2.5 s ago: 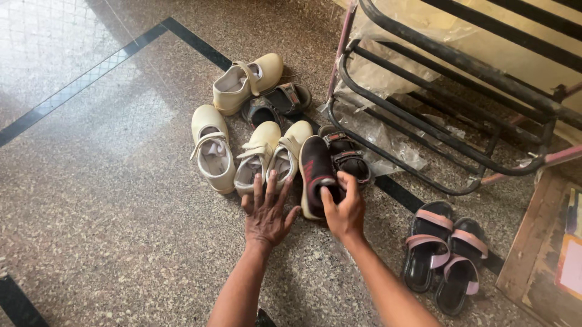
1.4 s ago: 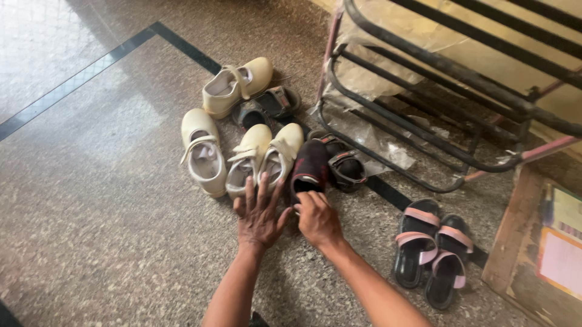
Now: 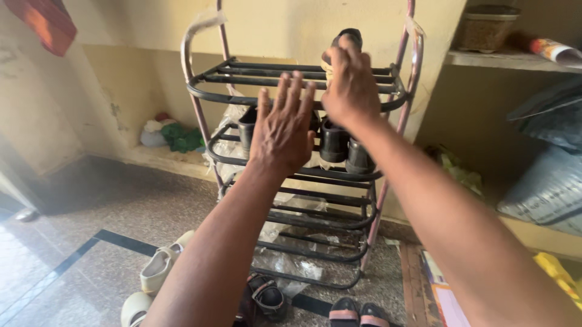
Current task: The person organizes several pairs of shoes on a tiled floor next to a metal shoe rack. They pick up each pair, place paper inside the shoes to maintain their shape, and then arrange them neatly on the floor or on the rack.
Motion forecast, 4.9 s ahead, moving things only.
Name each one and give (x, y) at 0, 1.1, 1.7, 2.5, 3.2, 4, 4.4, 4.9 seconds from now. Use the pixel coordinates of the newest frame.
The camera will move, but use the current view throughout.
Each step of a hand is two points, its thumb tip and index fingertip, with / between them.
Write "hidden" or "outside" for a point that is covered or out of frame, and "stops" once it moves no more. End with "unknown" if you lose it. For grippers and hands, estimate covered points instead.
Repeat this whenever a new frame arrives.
dark maroon slip-on shoe: (343, 50) (236, 75) (222, 189) (212, 306) outside outside (220, 322) (213, 322)
left hand: (312, 133)/(309, 78) (246, 100)/(199, 69) (213, 226)/(205, 219) outside/(204, 311) outside outside outside outside
right hand: (336, 79)/(331, 59) (262, 147)/(242, 132) (233, 255)/(219, 243) outside/(213, 321) outside outside/(272, 325) outside/(264, 323) outside/(246, 311)

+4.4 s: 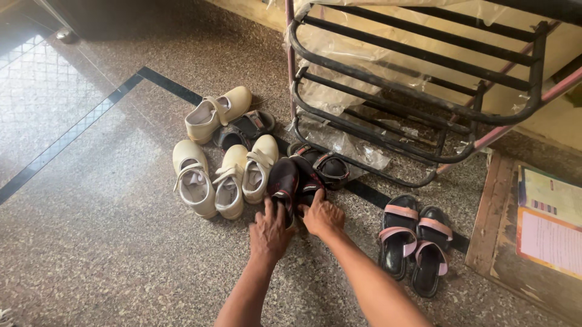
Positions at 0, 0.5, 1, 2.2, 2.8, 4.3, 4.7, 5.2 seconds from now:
dark maroon slip-on shoe: (308, 183) (299, 178) (302, 180) (291, 160) stops
dark maroon slip-on shoe: (282, 187) (274, 185) (277, 182) (267, 164) stops
black leather strap shoe: outside outside outside outside outside (332, 184) (312, 191) (313, 184)
left hand: (296, 232)/(279, 201) (295, 224)/(274, 206) (279, 221)/(269, 205) (274, 202)/(269, 183) (319, 181)/(317, 162) (324, 247)/(313, 209) (314, 242)/(296, 209) (310, 232)/(292, 203)
right hand: (302, 205)/(322, 196) (303, 202)/(306, 182) (317, 229)/(312, 191) (324, 198)/(319, 171) outside (344, 229)/(347, 223) (320, 218)/(312, 208) (312, 214)/(316, 210)

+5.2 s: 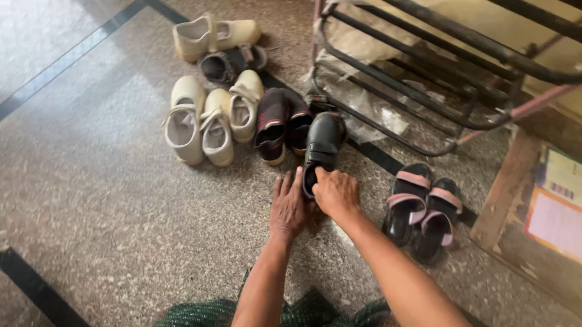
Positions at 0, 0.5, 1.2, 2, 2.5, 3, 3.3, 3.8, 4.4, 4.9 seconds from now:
black leather strap shoe: (322, 152) (322, 156) (318, 158) (324, 151) (322, 151) (330, 147) (325, 149) (327, 152) (318, 166) (313, 160)
black sock: hidden (336, 143) (332, 145) (326, 168) (308, 179) (316, 180) (314, 182) (315, 184) (314, 206) (310, 188)
left hand: (313, 200)/(298, 169) (314, 201)/(296, 169) (316, 201)/(295, 170) (311, 197)/(297, 169) (306, 198)/(298, 174) (301, 202)/(304, 171) (313, 216)/(299, 183) (314, 214)/(299, 182) (306, 214)/(293, 181) (307, 207)/(289, 178)
right hand: (317, 182)/(322, 178) (349, 164)/(340, 143) (354, 167)/(342, 151) (328, 189)/(325, 158) (326, 198)/(310, 168) (322, 200)/(314, 180) (325, 192)/(311, 173) (328, 194)/(314, 177) (334, 209)/(311, 200) (314, 204)/(312, 184)

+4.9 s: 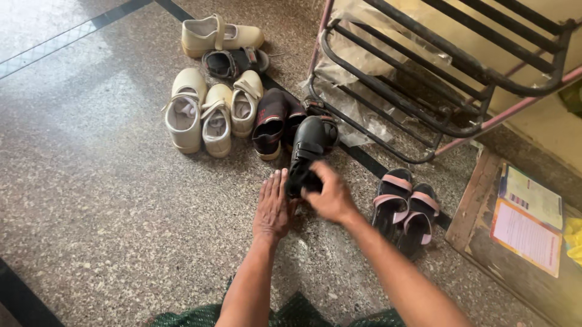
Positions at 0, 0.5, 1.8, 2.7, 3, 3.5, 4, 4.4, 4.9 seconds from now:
right hand: (307, 193)/(306, 175) (306, 185)/(305, 187) (307, 211)/(304, 173) (298, 203)/(301, 170) (307, 203)/(313, 187) (304, 207)/(305, 170) (301, 194)/(307, 166) (307, 205)/(304, 191) (300, 202)/(306, 169)

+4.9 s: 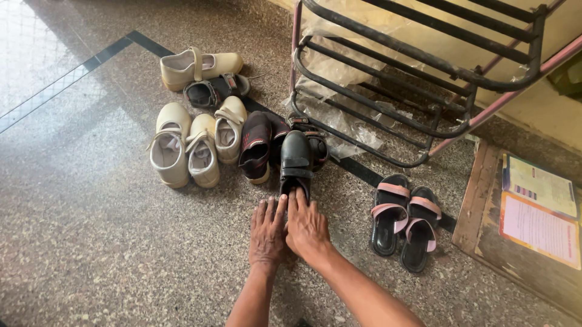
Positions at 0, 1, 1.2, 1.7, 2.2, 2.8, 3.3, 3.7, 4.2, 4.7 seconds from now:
left hand: (288, 223)/(282, 194) (287, 233)/(281, 193) (290, 223)/(281, 191) (290, 222)/(279, 192) (287, 232)/(278, 193) (294, 230)/(278, 195) (285, 233)/(279, 196) (292, 233)/(281, 198) (289, 236)/(279, 197) (292, 231)/(279, 198)
right hand: (295, 224)/(297, 191) (293, 214)/(293, 210) (298, 230)/(292, 202) (292, 223)/(289, 189) (292, 201)/(289, 188) (282, 206)/(290, 185) (295, 231)/(292, 193) (286, 211)/(292, 190) (293, 227)/(289, 188) (299, 213)/(296, 195)

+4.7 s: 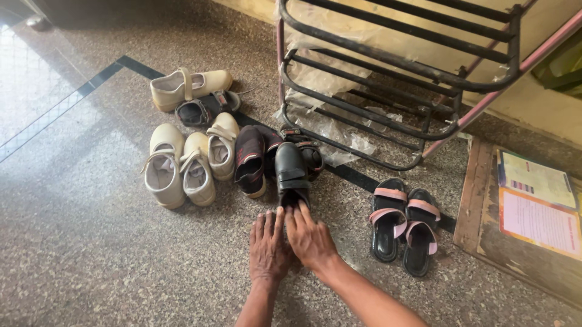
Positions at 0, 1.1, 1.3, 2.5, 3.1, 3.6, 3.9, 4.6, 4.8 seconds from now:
black leather strap shoe: (292, 177) (328, 193) (331, 189) stops
black leather strap shoe: hidden hidden outside outside outside outside outside outside (321, 74)
left hand: (292, 242)/(276, 209) (290, 242)/(293, 212) (300, 233)/(298, 209) (319, 245)/(311, 187) (320, 244)/(309, 187) (336, 175)/(341, 139) (412, 16)/outside (370, 52)/(365, 12) (321, 113)/(315, 83)
right hand: (296, 223)/(292, 205) (331, 215)/(328, 205) (333, 219)/(331, 209) outside outside outside (458, 10)/outside (377, 92)/(375, 84) (337, 137)/(338, 136)

